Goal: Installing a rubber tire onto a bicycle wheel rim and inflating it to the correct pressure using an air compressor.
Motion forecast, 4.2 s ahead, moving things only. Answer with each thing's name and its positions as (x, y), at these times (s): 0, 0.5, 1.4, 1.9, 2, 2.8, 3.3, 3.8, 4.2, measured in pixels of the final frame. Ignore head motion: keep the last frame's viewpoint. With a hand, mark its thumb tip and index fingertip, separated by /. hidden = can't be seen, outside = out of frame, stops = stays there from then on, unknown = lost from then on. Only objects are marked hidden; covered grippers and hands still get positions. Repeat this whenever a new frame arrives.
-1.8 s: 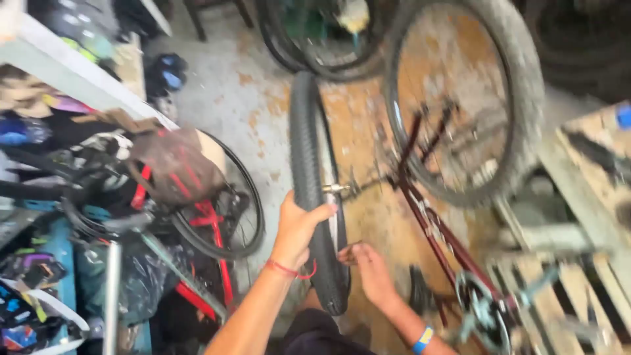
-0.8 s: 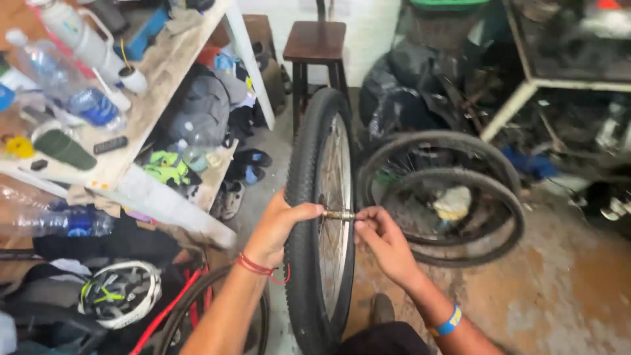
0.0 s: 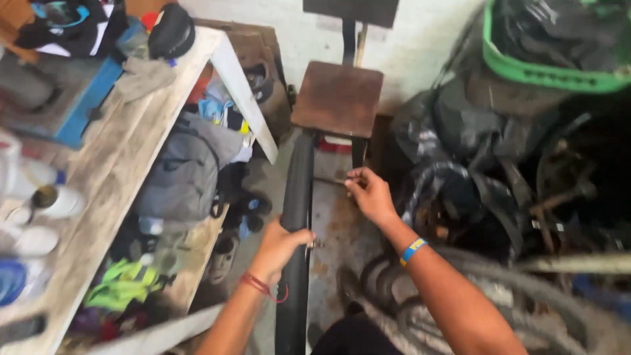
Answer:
bicycle wheel with black knobby tire: (297, 240) (319, 180) (265, 254) outside outside outside outside outside outside
left hand: (313, 237)/(304, 228) (332, 180)/(325, 181) (286, 270)/(283, 245) outside unknown
right hand: (347, 184)/(349, 176) (345, 136)/(346, 133) (279, 225)/(261, 205) outside outside outside unknown

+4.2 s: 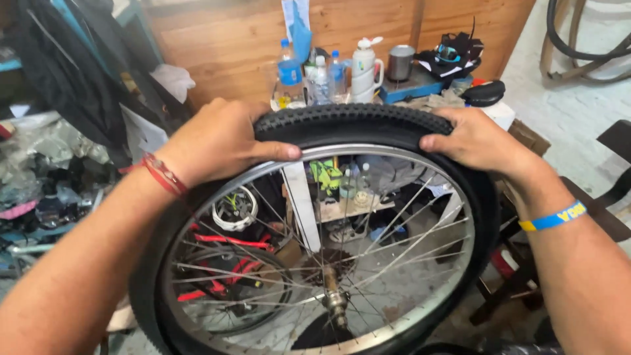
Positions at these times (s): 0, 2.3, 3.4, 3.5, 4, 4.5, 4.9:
bicycle wheel with black knobby tire: (320, 251) (334, 231) (335, 230) (331, 230) (336, 227) (324, 258) (295, 250)
left hand: (301, 156)/(267, 132) outside (202, 338)/(196, 342) (210, 346)/(205, 348) outside (318, 159)/(297, 116) (336, 177)/(319, 128)

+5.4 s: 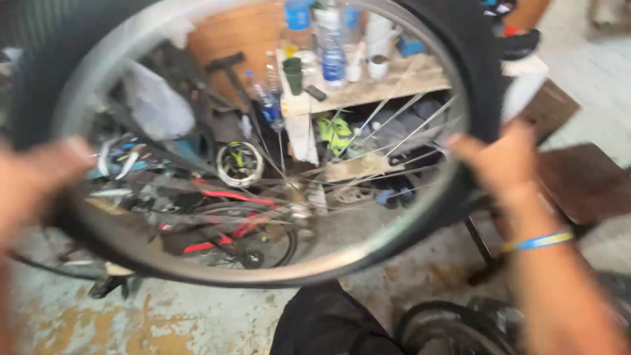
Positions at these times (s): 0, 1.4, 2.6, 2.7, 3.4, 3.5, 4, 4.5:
bicycle wheel with black knobby tire: (266, 138) (319, 229) (317, 228) (320, 227) (330, 227) (329, 229) (327, 231) (310, 229)
right hand: (443, 147)/(471, 116) (385, 93)/(370, 44) (389, 115)/(390, 100) (410, 123)/(406, 115) (508, 181)/(486, 176) (523, 181)/(495, 178) (405, 122)/(425, 65) (391, 111)/(394, 68)

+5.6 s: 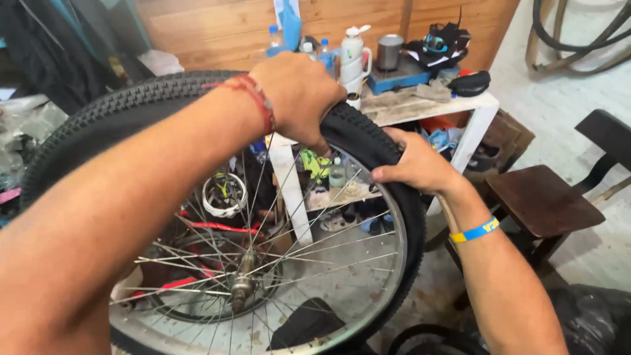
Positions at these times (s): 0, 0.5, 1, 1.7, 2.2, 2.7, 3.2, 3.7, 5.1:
bicycle wheel with black knobby tire: (232, 242) (238, 245) (243, 246) (244, 246) (244, 245) (300, 236) (289, 242) (278, 241) (272, 252)
left hand: (330, 160)/(320, 114) (342, 159)/(331, 116) (342, 159)/(330, 114) (350, 164)/(334, 119) (353, 166)/(348, 115) (283, 137)/(314, 42) (292, 129)/(273, 95) (306, 136)/(291, 84) (353, 172)/(372, 100)
right hand: (374, 176)/(367, 141) (399, 180)/(417, 148) (408, 208)/(393, 187) (387, 206)/(422, 158) (417, 186)/(405, 157) (416, 165)/(415, 125) (371, 153)/(383, 52) (334, 117)/(340, 95) (355, 145)/(347, 132)

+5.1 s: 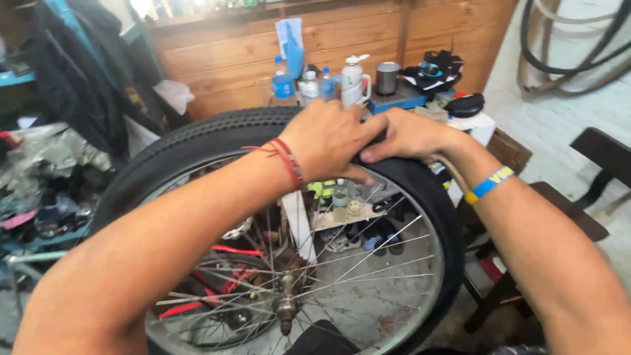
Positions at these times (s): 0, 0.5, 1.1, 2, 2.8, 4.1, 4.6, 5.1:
bicycle wheel with black knobby tire: (284, 266) (293, 259) (289, 252) (304, 255) (323, 255) (321, 259) (311, 262) (307, 262)
left hand: (360, 188)/(375, 121) (376, 175)/(363, 132) (376, 180)/(364, 133) (328, 166)/(317, 111) (263, 175)/(253, 101) (372, 145)/(344, 131) (357, 126)/(329, 139) (363, 186)/(353, 120)
right hand: (360, 163)/(353, 151) (375, 187)/(378, 126) (395, 196)/(402, 182) (410, 191)/(400, 165) (383, 153)/(378, 134) (370, 140)/(381, 126) (376, 172)/(379, 147) (365, 154)/(382, 152)

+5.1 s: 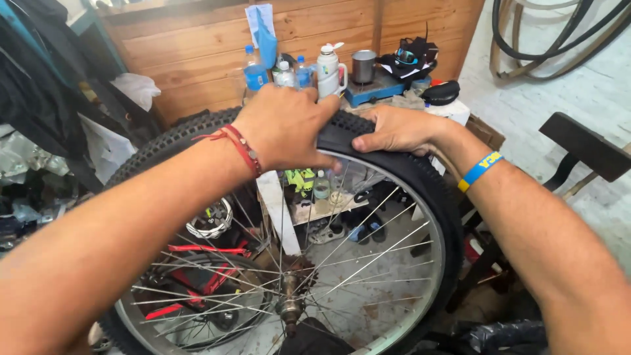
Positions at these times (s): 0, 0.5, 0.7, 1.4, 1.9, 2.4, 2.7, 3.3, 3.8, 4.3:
bicycle wheel with black knobby tire: (281, 266) (284, 263) (282, 259) (279, 264) (287, 261) (284, 266) (277, 269) (260, 258) (262, 253) (261, 250)
left hand: (336, 185)/(323, 115) (335, 170)/(314, 132) (333, 164)/(311, 136) (335, 138)/(313, 134) (293, 154)/(286, 104) (291, 144)/(274, 126) (290, 139)/(268, 125) (307, 130)/(279, 113) (301, 137)/(267, 127) (306, 135)/(270, 127)
right hand: (337, 150)/(355, 147) (333, 181)/(341, 123) (335, 169)/(350, 137) (339, 140)/(344, 146) (346, 133)/(355, 141) (323, 157)/(331, 133) (320, 147)/(330, 137) (373, 179)/(375, 131) (381, 174)/(388, 178) (389, 182)/(394, 188)

